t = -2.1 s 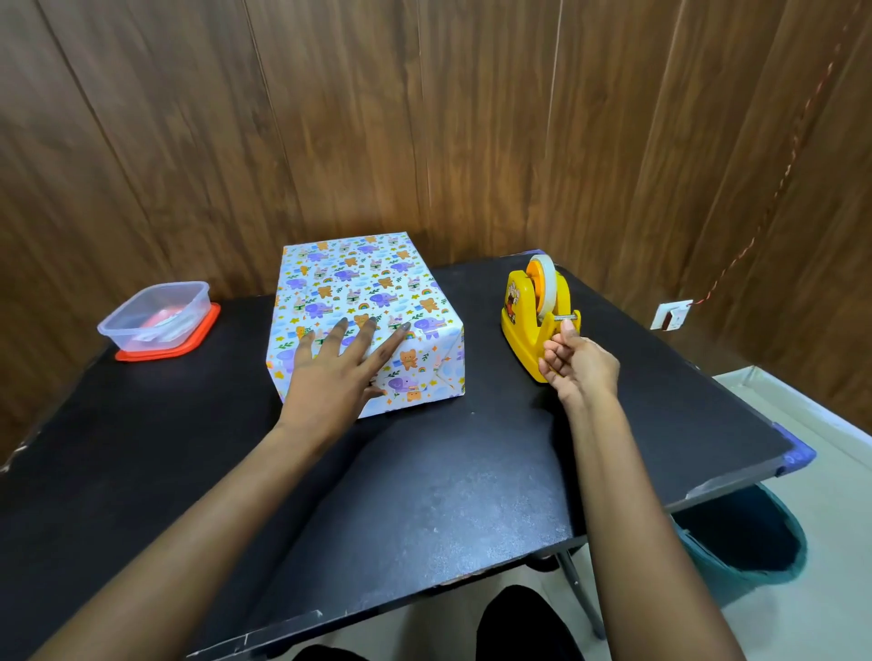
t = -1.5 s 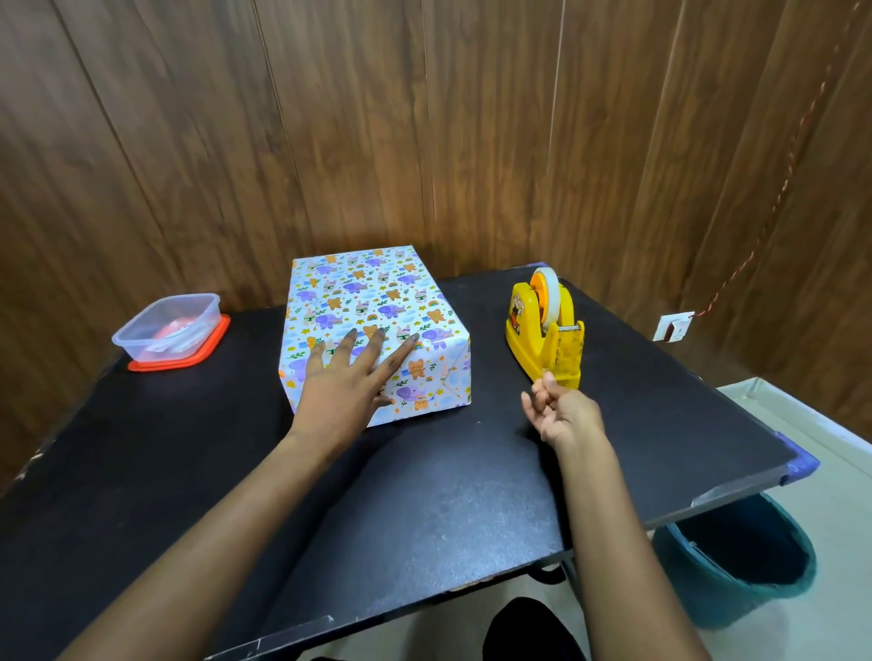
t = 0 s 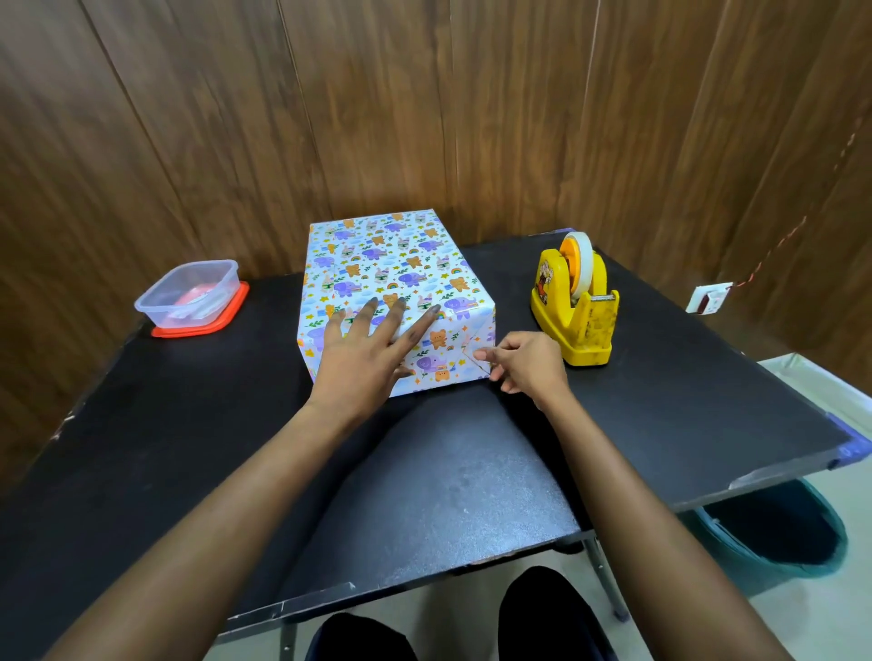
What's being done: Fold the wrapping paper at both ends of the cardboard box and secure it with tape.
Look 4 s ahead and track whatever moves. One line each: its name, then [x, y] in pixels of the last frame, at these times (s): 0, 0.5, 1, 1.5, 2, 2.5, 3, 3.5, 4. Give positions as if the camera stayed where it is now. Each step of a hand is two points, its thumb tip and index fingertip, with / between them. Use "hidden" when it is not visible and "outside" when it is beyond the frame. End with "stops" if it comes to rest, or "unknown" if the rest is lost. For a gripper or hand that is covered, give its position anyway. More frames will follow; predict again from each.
piece of clear tape: hidden hidden [600, 297] [598, 328] [467, 348] [463, 342] [418, 372] [378, 367] [389, 369]
left hand: [399, 381]/[422, 308] [399, 385]/[414, 303] [399, 384]/[413, 301] [399, 381]/[414, 299] [365, 393]/[373, 325] [370, 349]/[358, 293] [371, 351]/[366, 300] [372, 349]/[367, 305] [375, 356]/[358, 333]
right hand: [474, 351]/[496, 366] [596, 280]/[617, 295] [601, 302]/[597, 313] [589, 324]/[583, 337] [462, 342]/[457, 360] [463, 334]/[459, 351] [417, 367]/[417, 385] [380, 359]/[372, 373] [392, 361]/[381, 380]

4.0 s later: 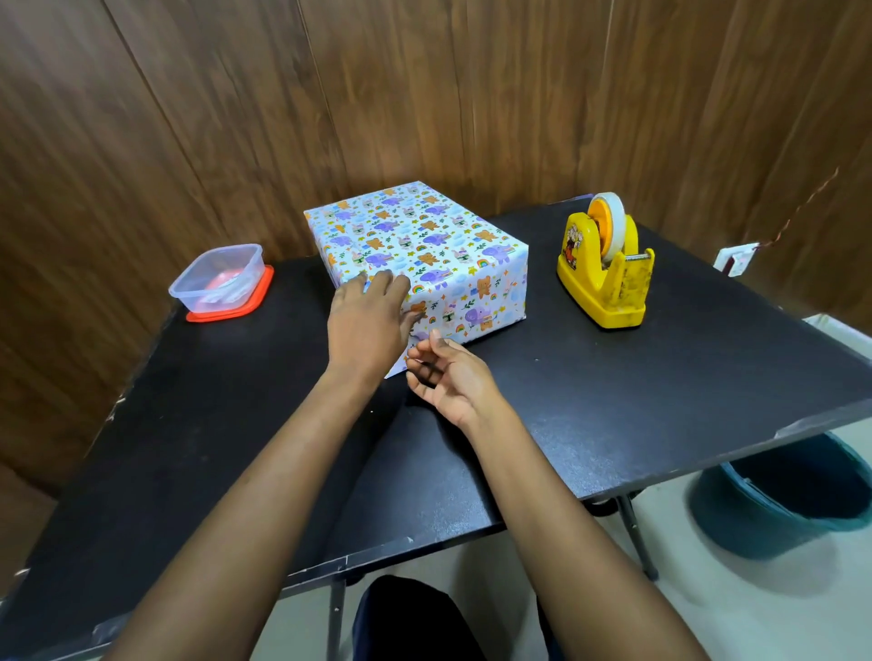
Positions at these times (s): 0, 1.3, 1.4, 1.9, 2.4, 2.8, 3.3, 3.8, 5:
piece of clear tape: [426, 338] [411, 337] [413, 336] [424, 331] [426, 339] [422, 336] [416, 318] [411, 322] [419, 328]
left hand: [410, 327]/[393, 305] [398, 286]/[399, 269] [404, 273]/[407, 290] [423, 320]/[424, 330] [419, 325]/[416, 336] [405, 310]/[401, 324] [403, 310]/[396, 326] [405, 306]/[399, 317] [401, 309]/[382, 265]
right hand: [428, 331]/[420, 348] [417, 338]/[408, 341] [420, 336]/[412, 340] [429, 337]/[424, 349] [428, 348]/[419, 340] [430, 358]/[442, 333] [428, 305]/[419, 331] [410, 323]/[409, 337] [414, 325]/[419, 341]

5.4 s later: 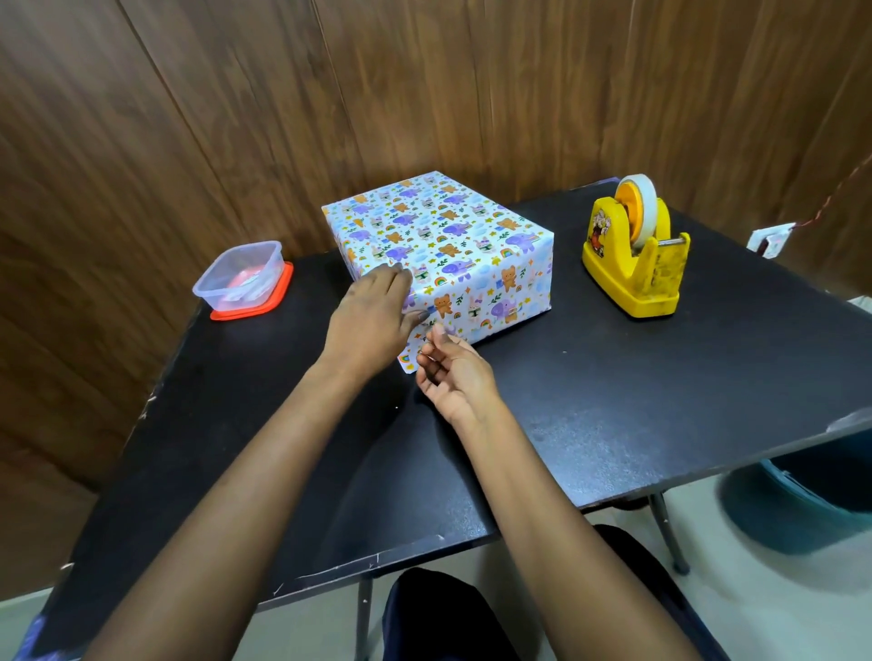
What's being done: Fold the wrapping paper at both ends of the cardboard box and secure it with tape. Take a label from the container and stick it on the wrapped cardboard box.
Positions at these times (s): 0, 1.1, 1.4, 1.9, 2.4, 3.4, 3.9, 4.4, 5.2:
gift-wrapped box: [440, 256] [440, 256] [440, 256] [440, 256] [440, 256] [440, 264] [448, 272] [457, 276] [457, 276]
left hand: [425, 306]/[408, 266] [429, 315]/[406, 278] [429, 317]/[408, 276] [449, 304]/[414, 265] [449, 289]/[405, 267] [391, 286]/[386, 274] [396, 291]/[392, 278] [376, 284]/[350, 279] [244, 296]/[246, 285]
right hand: [429, 326]/[429, 333] [420, 323]/[444, 347] [401, 338]/[437, 348] [493, 305]/[511, 319] [525, 300]/[541, 308] [528, 235]/[523, 257] [529, 235]/[534, 262] [531, 236]/[537, 241] [273, 264]/[269, 260]

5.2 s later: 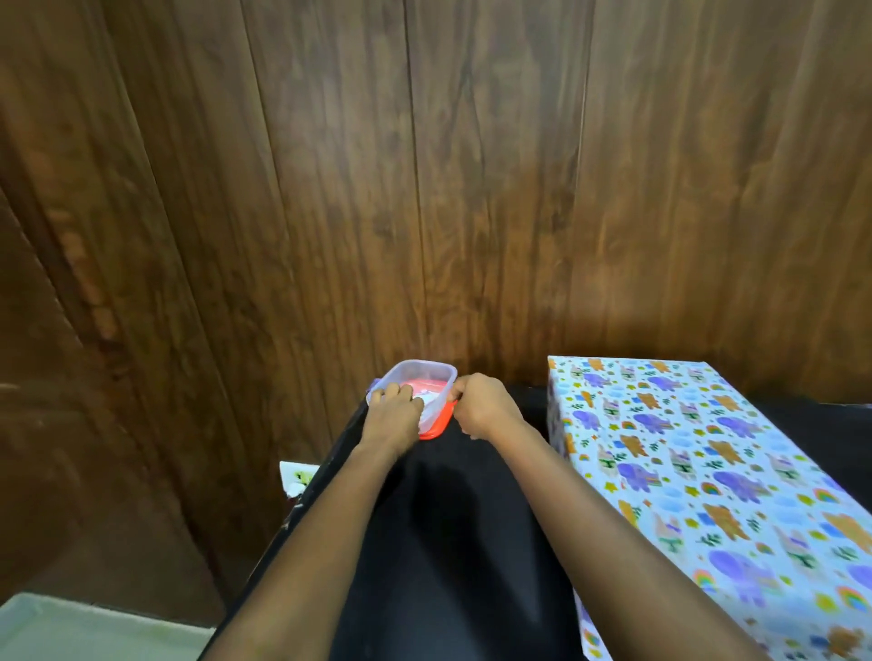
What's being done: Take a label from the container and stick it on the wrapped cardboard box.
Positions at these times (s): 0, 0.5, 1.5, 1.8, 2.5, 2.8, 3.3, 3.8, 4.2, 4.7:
clear plastic container: [416, 391] [357, 413] [349, 567] [424, 603] [433, 614] stops
orange plastic lid: [433, 416] [420, 409] [445, 591] [448, 641] stops
pink and white gift label: hidden hidden [385, 558] [443, 598] [410, 561] [409, 560] [434, 524] [410, 568] [401, 553] [398, 548]
left hand: [413, 419]/[417, 406] [359, 444]/[373, 425] outside/[360, 637] outside [382, 552]/[404, 545] [377, 552]/[399, 544] [405, 543]/[403, 558] [405, 542]/[411, 568] [379, 560]/[373, 574] [383, 554]/[390, 562]
right hand: [463, 405]/[455, 395] [438, 425]/[440, 424] [480, 644]/[443, 629] [522, 602]/[498, 597] [412, 591]/[420, 544] [412, 581]/[422, 544] [452, 476]/[446, 478] [422, 578]/[419, 554] [454, 543]/[441, 550] [409, 564]/[395, 558]

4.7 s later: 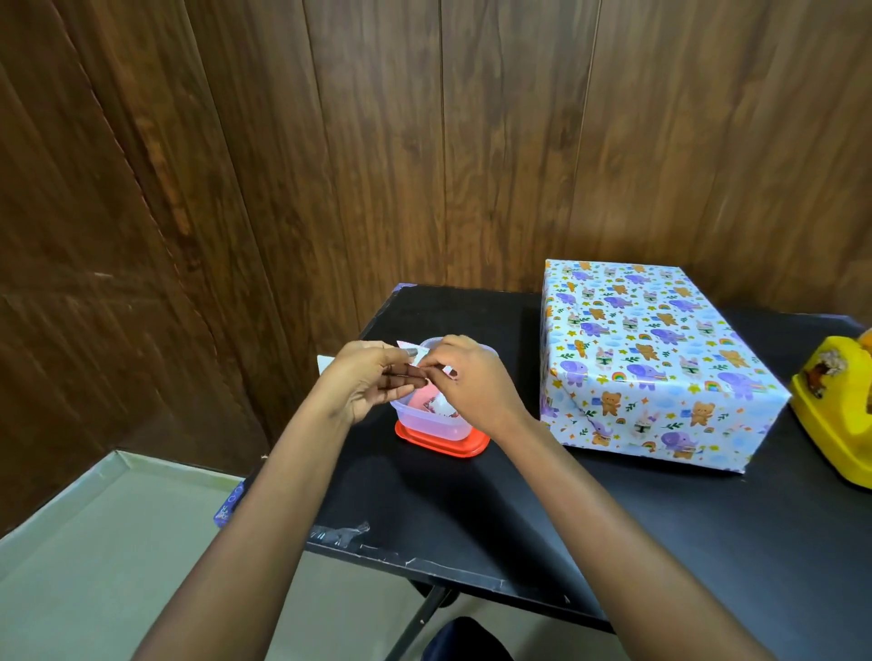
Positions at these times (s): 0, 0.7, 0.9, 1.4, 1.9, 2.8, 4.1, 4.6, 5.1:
pink and white gift label: [421, 354] [433, 339] [437, 377] [443, 367] [438, 372] [430, 372] [463, 319] [533, 309] [565, 323]
white label backing paper: hidden hidden [438, 379] [439, 368] [435, 374] [425, 374] [422, 330] [418, 362] [547, 460]
left hand: [411, 357]/[416, 360] [412, 344]/[412, 325] [418, 338]/[418, 308] [430, 325]/[433, 333] [442, 322]/[441, 332] [433, 320]/[436, 326] [387, 327]/[397, 332] [398, 339]/[405, 348] [519, 434]/[527, 442]
right hand: [428, 364]/[419, 363] [436, 345]/[427, 345] [436, 344]/[428, 344] [446, 337]/[445, 343] [452, 333]/[451, 340] [454, 337]/[450, 344] [494, 323]/[481, 325] [560, 297]/[549, 302] [609, 306]/[598, 312]

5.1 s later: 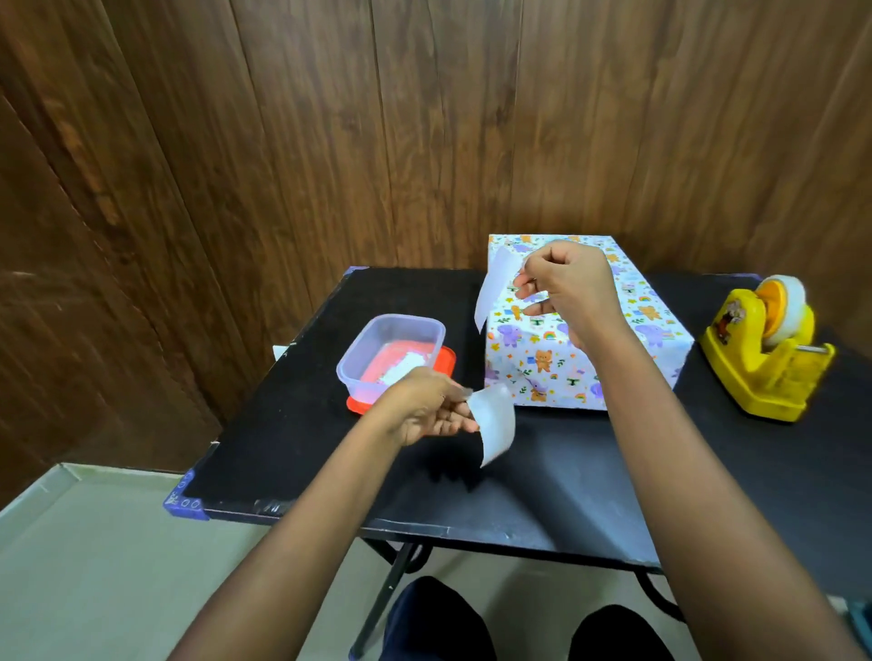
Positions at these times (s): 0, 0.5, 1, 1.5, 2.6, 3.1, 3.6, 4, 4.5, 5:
pink and white gift label: [493, 288] [484, 321] [490, 303] [568, 251] [575, 247] [581, 244] stops
left hand: [463, 397]/[469, 403] [461, 276]/[468, 311] [461, 292]/[475, 285] [532, 257]/[531, 246] [573, 248]/[575, 242] [547, 253]/[542, 240] [542, 254]/[539, 256] [481, 266]/[503, 269] [400, 347]/[386, 326] [328, 368]/[332, 366]
right hand: [535, 270]/[524, 276] [509, 302]/[501, 310] [533, 278]/[528, 296] [594, 258]/[596, 260] [580, 254]/[579, 254] [609, 254]/[607, 276] [618, 251]/[613, 271] [587, 265]/[571, 269] [478, 382]/[463, 384] [438, 383]/[440, 382]

